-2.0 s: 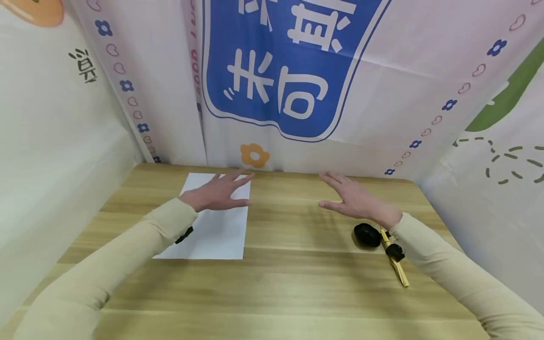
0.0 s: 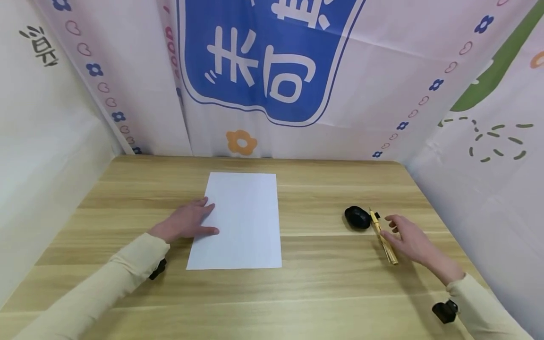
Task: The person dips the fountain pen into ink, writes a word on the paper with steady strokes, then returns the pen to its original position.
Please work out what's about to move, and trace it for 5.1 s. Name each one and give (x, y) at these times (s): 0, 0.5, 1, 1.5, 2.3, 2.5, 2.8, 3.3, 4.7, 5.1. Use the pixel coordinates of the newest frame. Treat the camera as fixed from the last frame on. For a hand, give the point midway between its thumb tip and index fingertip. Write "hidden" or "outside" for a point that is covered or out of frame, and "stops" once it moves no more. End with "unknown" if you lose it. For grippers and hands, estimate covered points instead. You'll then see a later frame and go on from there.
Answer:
white sheet of paper: (239, 217) (253, 221) (258, 222) (263, 222) stops
gold fountain pen: (383, 238) (382, 237) (381, 234) (382, 232) (388, 222) (389, 222) (390, 223) (388, 223) (376, 206) (374, 204)
left hand: (209, 218) (224, 220) unknown
right hand: (375, 225) (377, 237) (376, 239) (376, 242) (387, 231) (387, 230) (388, 228) (385, 226) (373, 203) (370, 203)

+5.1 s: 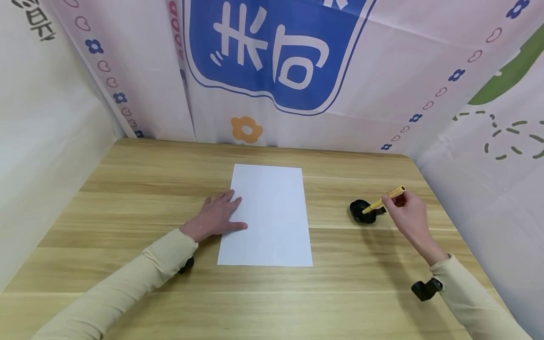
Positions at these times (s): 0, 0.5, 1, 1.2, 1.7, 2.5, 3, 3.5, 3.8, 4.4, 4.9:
gold fountain pen: (384, 200) (383, 199) (382, 198) (383, 199) (384, 200) (313, 164) (266, 162) (251, 164) (250, 166) (252, 166) (259, 167)
right hand: (379, 199) (368, 199) (363, 202) (361, 204) (362, 203) (293, 169) (248, 166) (235, 169) (232, 171) (236, 172) (242, 172)

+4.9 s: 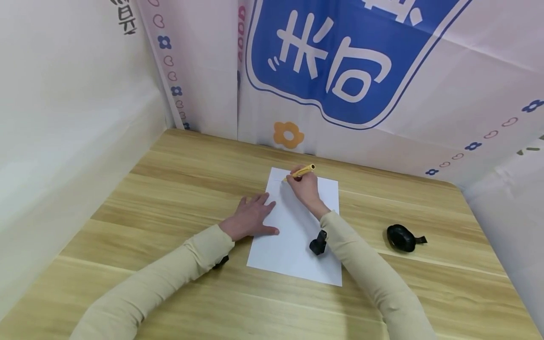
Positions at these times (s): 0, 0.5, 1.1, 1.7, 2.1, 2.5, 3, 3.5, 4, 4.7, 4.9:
gold fountain pen: (299, 173) (305, 174) (314, 176) (323, 178) (330, 179) (336, 181) (343, 183) (351, 185) (356, 187) (361, 186) (348, 174)
right hand: (282, 176) (287, 177) (296, 178) (305, 180) (311, 181) (317, 182) (324, 184) (330, 186) (336, 187) (338, 184) (327, 175)

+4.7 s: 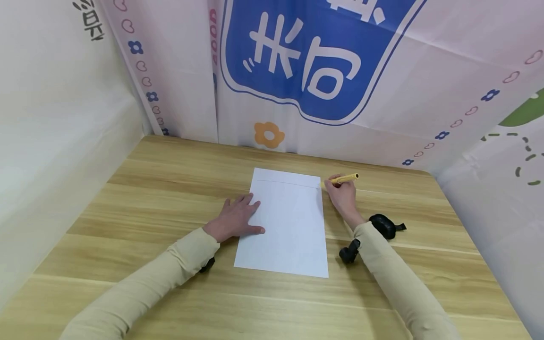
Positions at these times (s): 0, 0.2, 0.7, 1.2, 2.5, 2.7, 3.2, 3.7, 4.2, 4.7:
gold fountain pen: (341, 180) (328, 169) (303, 163) (303, 167) (304, 182) (305, 183) (304, 187) (301, 194) (296, 199) (290, 205)
right hand: (319, 180) (308, 172) (286, 167) (286, 169) (286, 184) (286, 186) (284, 191) (281, 197) (276, 203) (270, 209)

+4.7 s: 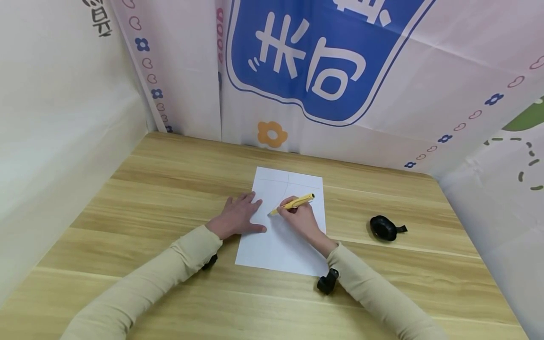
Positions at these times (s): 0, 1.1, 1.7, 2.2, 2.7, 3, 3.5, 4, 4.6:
gold fountain pen: (292, 205) (286, 211) (301, 187) (309, 171) (309, 174) (309, 176) (310, 177) (313, 180) (315, 184)
right hand: (272, 208) (264, 216) (279, 190) (291, 173) (290, 177) (291, 177) (292, 179) (293, 182) (296, 185)

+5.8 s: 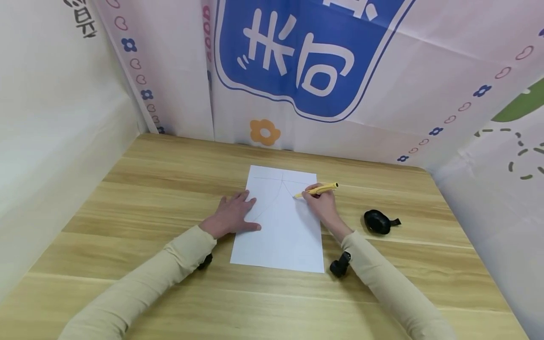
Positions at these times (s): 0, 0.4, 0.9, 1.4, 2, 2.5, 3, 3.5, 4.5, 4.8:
gold fountain pen: (317, 191) (319, 193) (324, 197) (328, 203) (334, 208) (339, 212) (343, 217) (346, 219) (351, 224) (351, 224)
right hand: (297, 192) (299, 195) (302, 198) (307, 204) (312, 209) (315, 213) (320, 217) (322, 219) (327, 224) (328, 224)

